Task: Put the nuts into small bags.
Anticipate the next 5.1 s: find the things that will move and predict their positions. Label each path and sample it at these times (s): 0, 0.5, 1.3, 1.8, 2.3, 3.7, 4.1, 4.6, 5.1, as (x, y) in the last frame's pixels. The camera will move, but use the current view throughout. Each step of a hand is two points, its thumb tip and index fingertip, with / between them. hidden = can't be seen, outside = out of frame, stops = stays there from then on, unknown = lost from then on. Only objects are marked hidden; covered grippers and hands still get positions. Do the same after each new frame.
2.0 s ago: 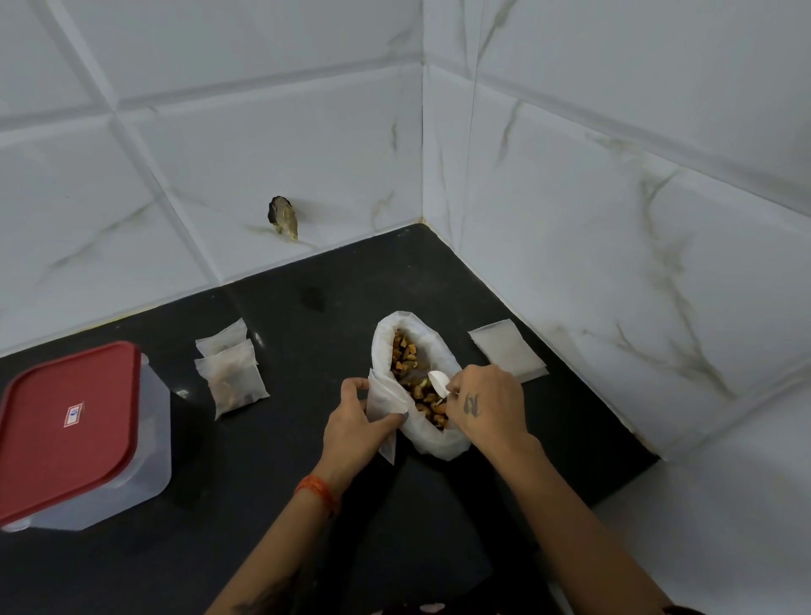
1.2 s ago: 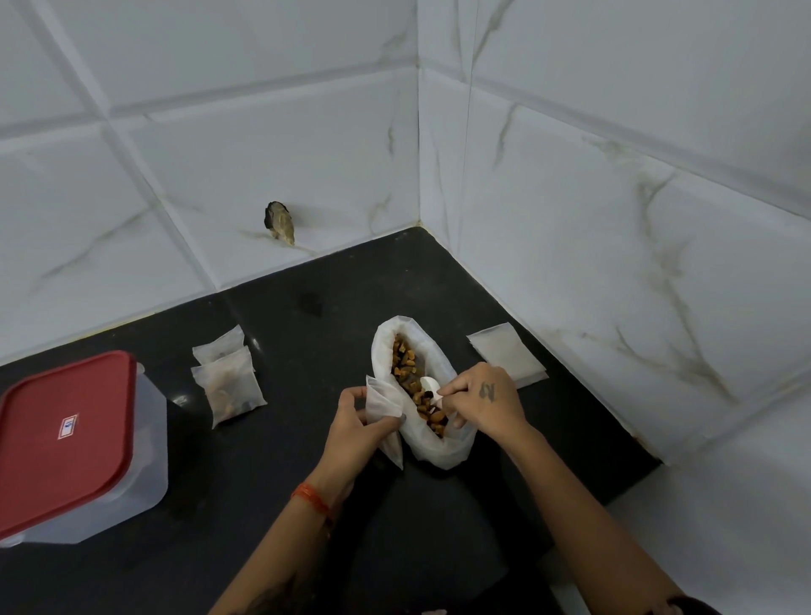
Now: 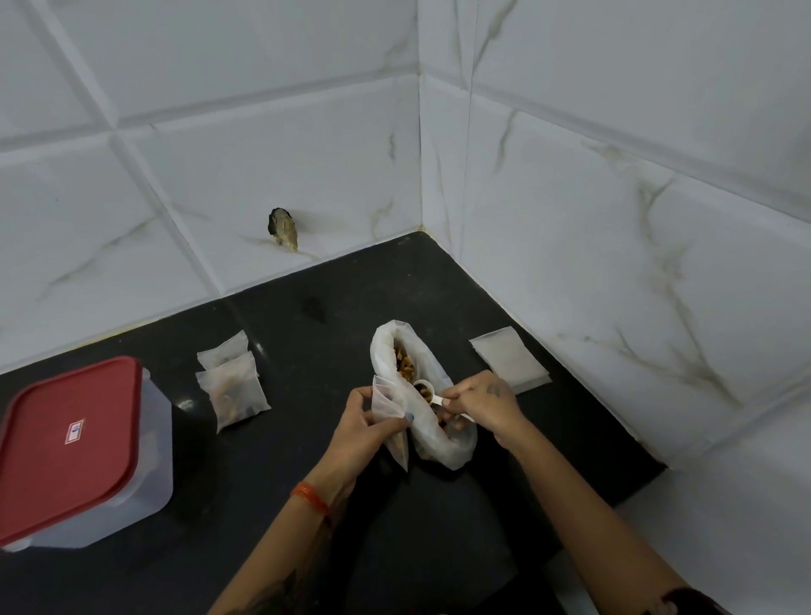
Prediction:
white plastic measuring spoon: (438, 401) (439, 398) (399, 383) (398, 374) (428, 367) hidden hidden hidden hidden
small translucent zip bag: (390, 413) (382, 417) (375, 403) (377, 402) (377, 401) (360, 416) (358, 415) (360, 414) (368, 412)
left hand: (412, 416)/(393, 389) (406, 420)/(383, 391) (400, 402)/(370, 367) (402, 402)/(369, 366) (401, 404)/(368, 366) (333, 391)/(340, 385) (330, 387)/(338, 382) (330, 386)/(339, 386) (336, 384)/(345, 381)
right hand: (448, 403)/(436, 404) (449, 405)/(439, 401) (406, 391)/(400, 377) (404, 377)/(398, 363) (431, 375)/(429, 366) (358, 385)/(356, 386) (355, 380)/(348, 381) stops

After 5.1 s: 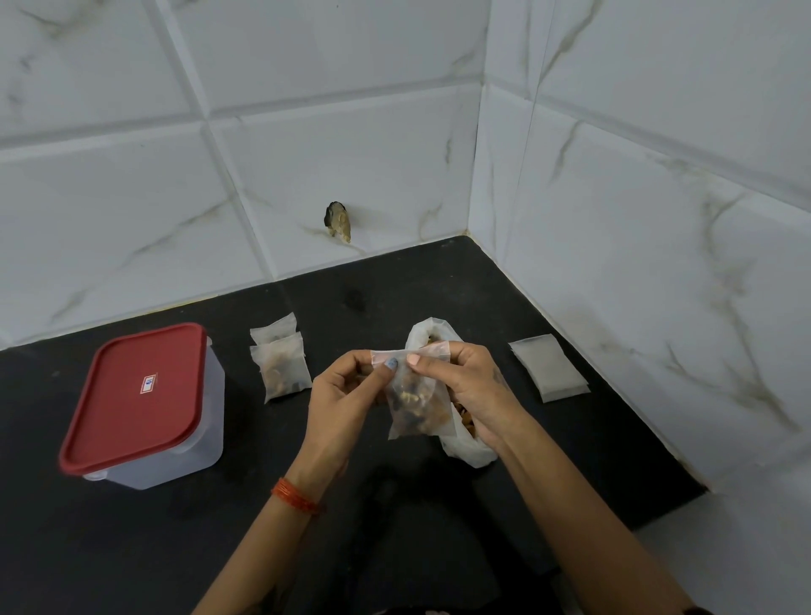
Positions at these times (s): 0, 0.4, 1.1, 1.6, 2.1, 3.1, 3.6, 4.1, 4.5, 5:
small translucent zip bag: (417, 393) (413, 389) (413, 390) (413, 392) (409, 396) (400, 398) (380, 395) (335, 413) (288, 381) (285, 378)
left hand: (390, 364)/(397, 362) (388, 364)/(397, 359) (388, 359)/(397, 360) (385, 359)/(394, 364) (390, 363)/(396, 363) (369, 359)/(386, 371) (349, 358)/(367, 369) (326, 416)/(299, 383) (278, 394)/(259, 369) (279, 399)/(262, 368)
right hand: (409, 358)/(401, 361) (407, 363)/(402, 356) (407, 354)/(400, 354) (407, 357)/(400, 360) (407, 357)/(400, 368) (411, 362)/(411, 368) (403, 346)/(391, 345) (347, 402)/(358, 378) (297, 379)/(299, 364) (299, 379)/(301, 353)

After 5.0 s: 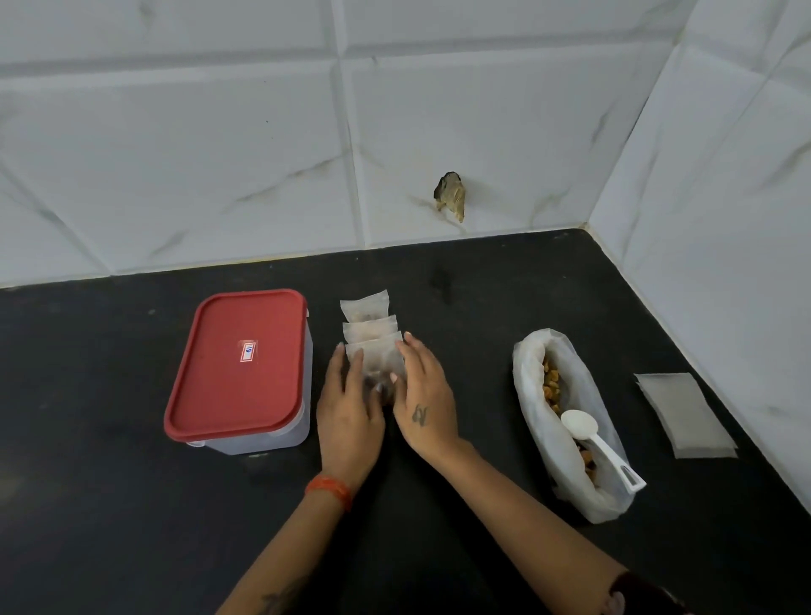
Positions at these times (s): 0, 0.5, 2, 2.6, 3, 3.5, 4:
small translucent zip bag: (684, 415) (684, 415) (690, 396) (574, 374) (504, 391) (516, 415) (512, 424)
left hand: (372, 389)/(357, 351) (391, 391)/(380, 345) (736, 433)/(689, 392) (631, 410)/(543, 355) (569, 418)/(501, 350) (562, 460)/(531, 374) (553, 459)/(538, 394)
right hand: (396, 373)/(399, 343) (405, 389)/(396, 341) (715, 427)/(724, 398) (602, 411)/(629, 399) (553, 415)/(554, 399) (556, 417)/(541, 403) (529, 424)/(532, 398)

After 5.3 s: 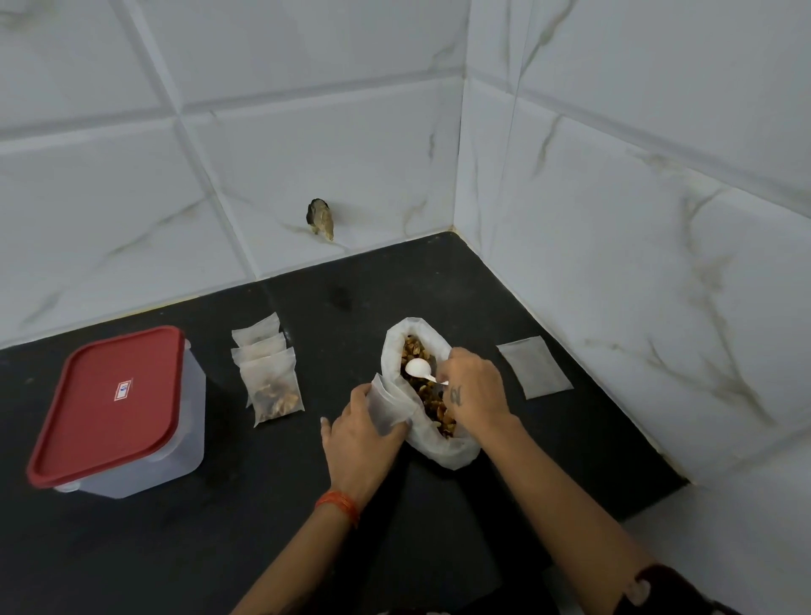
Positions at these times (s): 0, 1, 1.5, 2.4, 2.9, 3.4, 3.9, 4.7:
white plastic measuring spoon: (431, 378) (438, 381) (442, 383) (444, 374) (434, 361) (420, 366) (454, 356) (423, 358)
small translucent zip bag: (389, 406) (401, 401) (410, 393) (395, 393) (398, 388) (393, 387) (388, 387) (386, 391)
left hand: (405, 414)/(366, 378) (414, 414)/(395, 373) (421, 412)/(409, 373) (415, 407)/(391, 369) (424, 399)/(393, 353) (420, 397)/(396, 357) (412, 393)/(380, 366) (405, 401)/(373, 371)
right hand: (442, 375)/(436, 368) (442, 388)/(442, 388) (444, 391)/(443, 386) (453, 385)/(450, 382) (449, 372)/(445, 366) (430, 367)/(426, 354) (461, 359)/(459, 350) (432, 361)/(423, 359)

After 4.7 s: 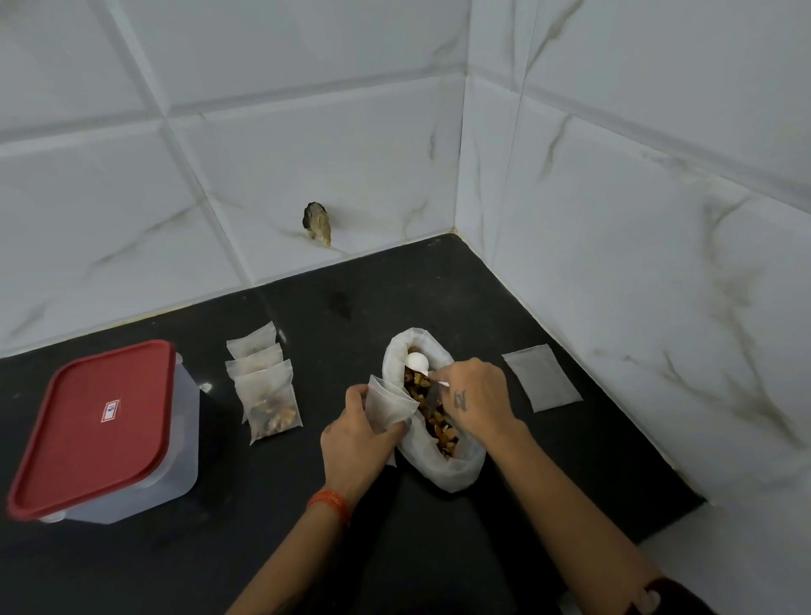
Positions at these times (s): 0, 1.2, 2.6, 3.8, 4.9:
white plastic measuring spoon: (426, 372) (436, 384) (450, 374) (427, 361) (416, 380)
left hand: (407, 418)/(373, 385) (407, 420)/(379, 384) (415, 412)/(384, 370) (415, 406)/(390, 365) (391, 419)/(367, 381)
right hand: (436, 375)/(426, 371) (443, 386)/(436, 374) (469, 385)/(457, 376) (443, 375)/(437, 357) (436, 387)/(410, 374)

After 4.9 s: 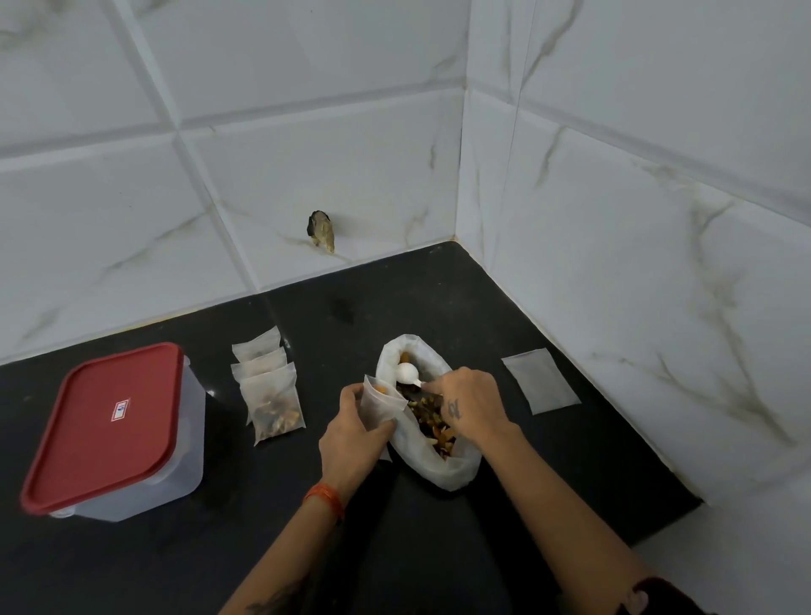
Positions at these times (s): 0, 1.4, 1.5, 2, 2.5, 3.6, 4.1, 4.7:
white plastic measuring spoon: (417, 382) (414, 395) (422, 393) (431, 388) (426, 396) (428, 395) (435, 383) (408, 387)
right hand: (436, 388)/(411, 377) (433, 395)/(411, 384) (441, 388)/(421, 383) (445, 386)/(431, 376) (437, 400)/(425, 389) (445, 404)/(432, 396) (456, 396)/(444, 387) (427, 395)/(413, 379)

